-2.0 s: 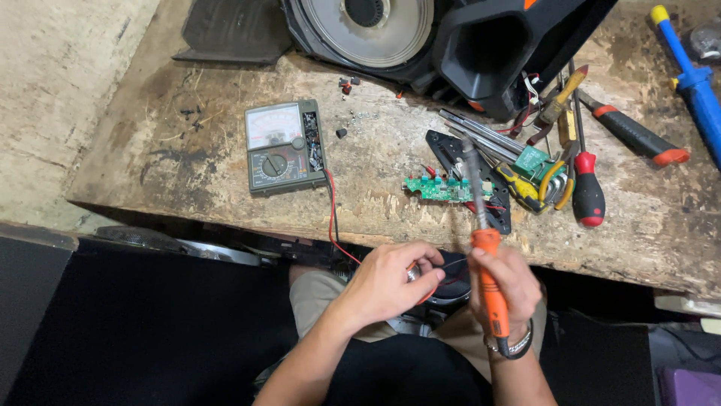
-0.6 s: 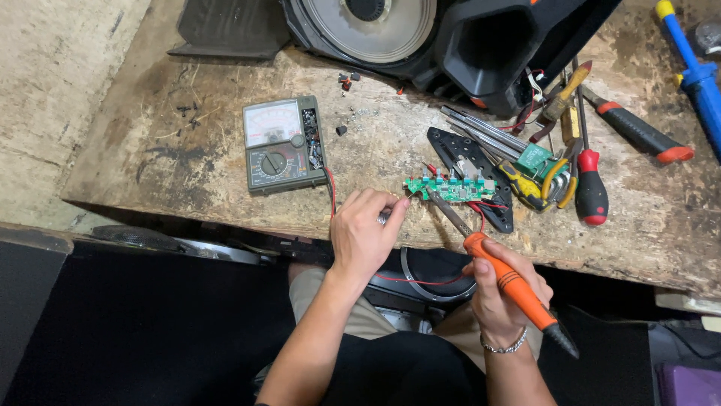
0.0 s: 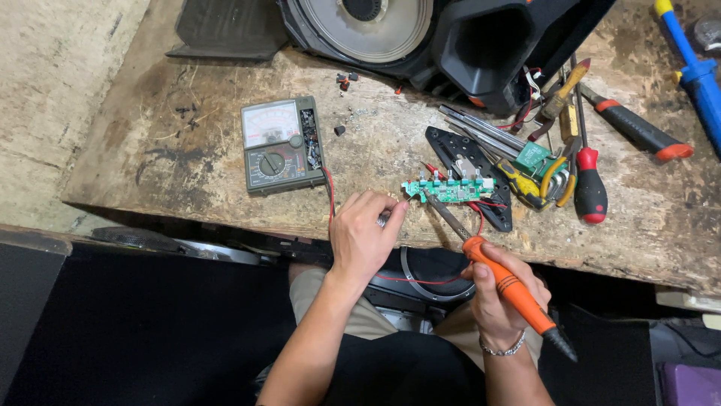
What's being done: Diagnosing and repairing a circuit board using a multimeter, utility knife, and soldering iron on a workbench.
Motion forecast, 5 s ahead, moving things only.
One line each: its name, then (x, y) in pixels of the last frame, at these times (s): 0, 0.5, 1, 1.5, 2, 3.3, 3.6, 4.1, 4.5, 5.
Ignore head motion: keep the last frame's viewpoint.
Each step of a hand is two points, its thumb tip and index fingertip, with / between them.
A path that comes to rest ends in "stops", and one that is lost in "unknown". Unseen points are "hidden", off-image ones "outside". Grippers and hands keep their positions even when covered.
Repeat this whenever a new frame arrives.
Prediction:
orange soldering iron: (481, 254) (479, 257) (478, 260) (471, 268) (477, 269) (487, 263) stops
yellow and orange solder spool: (383, 219) (384, 219) (381, 216) (391, 199) (393, 199) (392, 207) (388, 223) (395, 224) stops
left hand: (403, 203)/(395, 212) (404, 203)/(396, 212) (402, 200)/(396, 205) (410, 192)/(408, 183) (412, 190)/(408, 182) (410, 193)/(403, 184) (404, 207)/(404, 209) (411, 209)/(410, 209) stops
right hand: (481, 264)/(489, 250) (479, 268)/(489, 253) (477, 270)/(486, 257) (468, 279)/(477, 268) (475, 282)/(483, 272) (492, 271)/(498, 261) (496, 269)/(500, 257) (496, 268)/(499, 256) (497, 269)/(503, 257) (500, 273)/(505, 259)

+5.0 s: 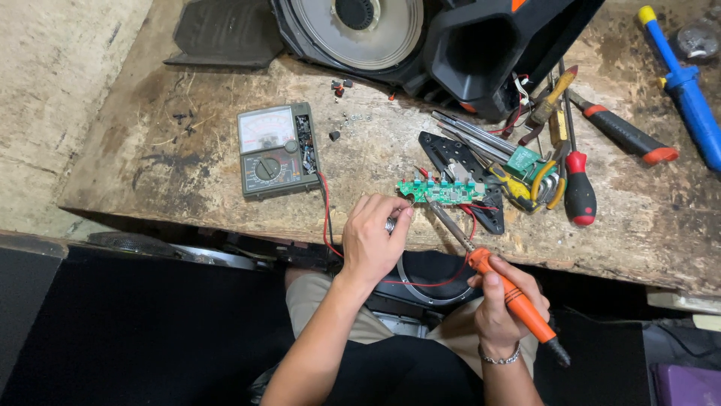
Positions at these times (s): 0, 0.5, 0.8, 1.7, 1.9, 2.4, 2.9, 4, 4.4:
orange soldering iron: (484, 265) (484, 267) (484, 266) (492, 272) (490, 274) (481, 274) (483, 277) (477, 280) (472, 283)
right hand: (492, 273)/(498, 259) (492, 272)/(496, 261) (493, 272)/(496, 260) (499, 283)/(506, 268) (498, 283)/(503, 271) (489, 283)/(494, 271) (490, 287)/(496, 275) (482, 292)/(488, 281) (474, 296)/(480, 286)

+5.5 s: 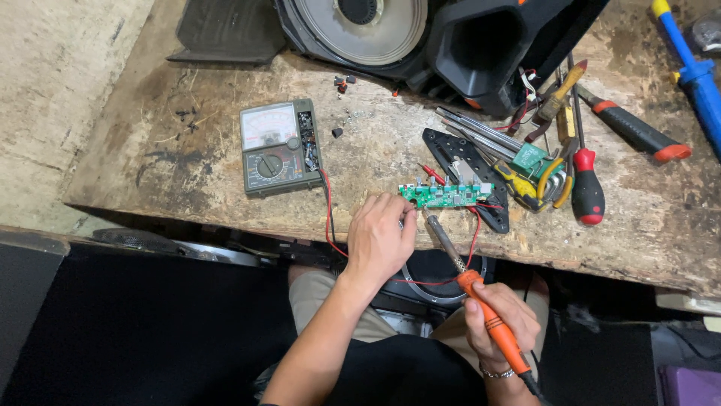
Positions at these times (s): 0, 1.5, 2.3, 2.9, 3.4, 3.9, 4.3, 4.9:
orange soldering iron: (473, 286) (658, 280) (529, 250) (524, 260) (512, 274) (504, 269) stops
yellow and orange solder spool: hidden (373, 185) (466, 277) (393, 225) (405, 229) (408, 227) stops
left hand: (411, 211)/(407, 215) (387, 181)/(376, 163) (480, 279)/(482, 258) (410, 212)/(408, 203) (419, 208)/(421, 211) stops
right hand: (471, 298)/(477, 288) (634, 307)/(670, 290) (506, 257)/(518, 258) (524, 293)/(537, 261) (520, 292)/(527, 275) (513, 287)/(517, 271) stops

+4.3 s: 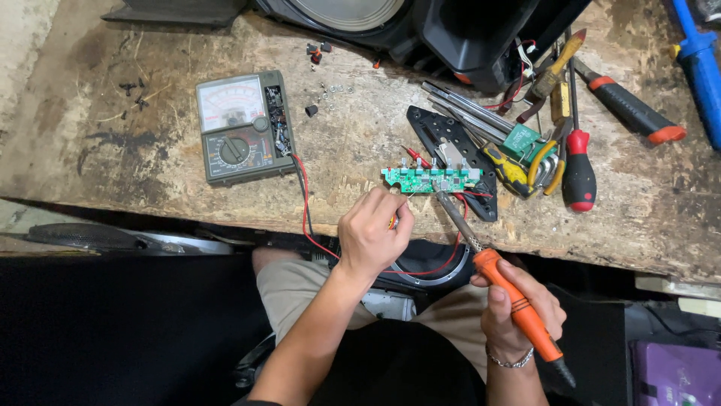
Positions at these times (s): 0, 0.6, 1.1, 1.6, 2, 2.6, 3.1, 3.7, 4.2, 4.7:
yellow and orange solder spool: (393, 222) (397, 222) (399, 222) (399, 220) (398, 223) (402, 223) (402, 221) (403, 220) stops
left hand: (398, 201)/(402, 204) (401, 201)/(403, 206) (402, 202)/(404, 207) (404, 198)/(406, 200) (404, 199)/(410, 200) (405, 201)/(410, 200) (404, 200)/(411, 200) (406, 199)/(413, 197) (410, 198)/(416, 194) (413, 199)/(415, 195)
right hand: (498, 286)/(504, 268) (498, 285)/(502, 267) (498, 286)/(503, 266) (498, 286)/(501, 268) (504, 292)/(509, 272) (501, 288)/(506, 268) (502, 286)/(505, 266) (504, 287)/(508, 267) (511, 278)/(515, 260) (511, 274)/(516, 258)

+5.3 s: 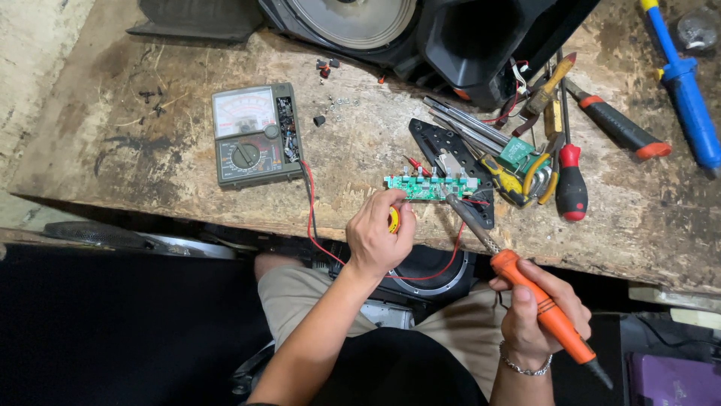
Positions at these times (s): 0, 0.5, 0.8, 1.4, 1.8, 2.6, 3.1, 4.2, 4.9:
orange soldering iron: (510, 268) (489, 262) (488, 262) (487, 261) (495, 265) (649, 190) (613, 177) (531, 287) (516, 283)
yellow and orange solder spool: (392, 219) (391, 217) (394, 217) (396, 216) (394, 216) (346, 137) stops
left hand: (403, 204)/(403, 196) (400, 203)/(399, 198) (399, 203)/(403, 204) (401, 204)/(404, 205) (402, 202)/(402, 199) (366, 153)/(329, 116) (361, 182)/(354, 171) (421, 216)/(417, 170) (415, 199)/(414, 167)
right hand: (524, 283)/(526, 265) (497, 274)/(503, 256) (497, 274)/(502, 257) (494, 274)/(501, 256) (506, 281)/(511, 261) (600, 199)/(629, 185) (566, 199)/(599, 175) (543, 318)/(548, 289) (541, 311)/(532, 283)

